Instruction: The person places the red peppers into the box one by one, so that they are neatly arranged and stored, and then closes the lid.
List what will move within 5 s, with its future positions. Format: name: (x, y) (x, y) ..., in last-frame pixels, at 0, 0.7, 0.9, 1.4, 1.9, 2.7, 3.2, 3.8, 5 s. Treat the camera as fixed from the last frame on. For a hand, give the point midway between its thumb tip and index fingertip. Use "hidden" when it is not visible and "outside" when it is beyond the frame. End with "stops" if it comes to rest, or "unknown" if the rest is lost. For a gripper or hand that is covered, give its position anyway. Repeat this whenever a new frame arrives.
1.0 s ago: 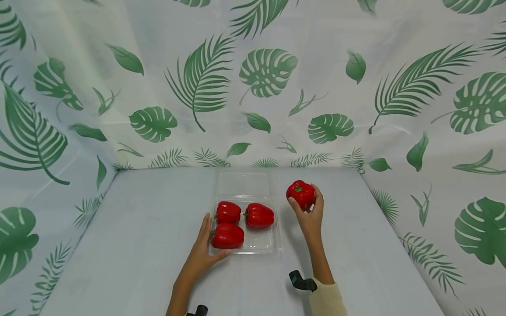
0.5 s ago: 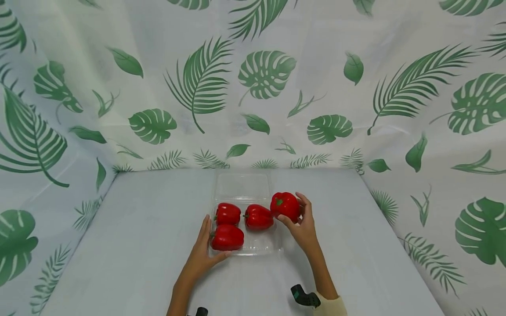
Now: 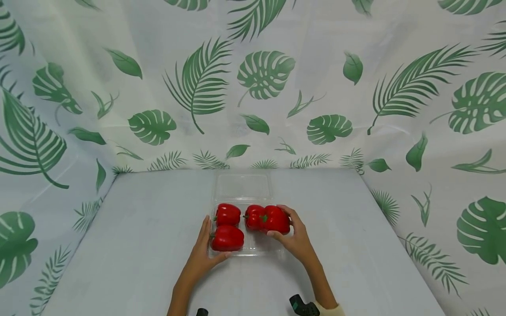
red bell pepper: (276, 220) (265, 233) (264, 234) (262, 235) stops
right hand: (281, 218) (268, 232) (267, 233) (268, 232) (268, 235) (266, 235) (266, 236) (265, 236) (296, 197)

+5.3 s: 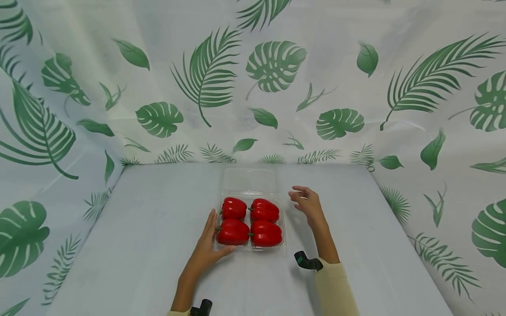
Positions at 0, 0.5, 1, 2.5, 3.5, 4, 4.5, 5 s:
clear plastic box lid: (250, 180) (250, 180) (251, 179) (252, 178) (251, 218) stops
right hand: (300, 189) (291, 183) (289, 182) (296, 188) (294, 210) (298, 233) (296, 248) (293, 247)

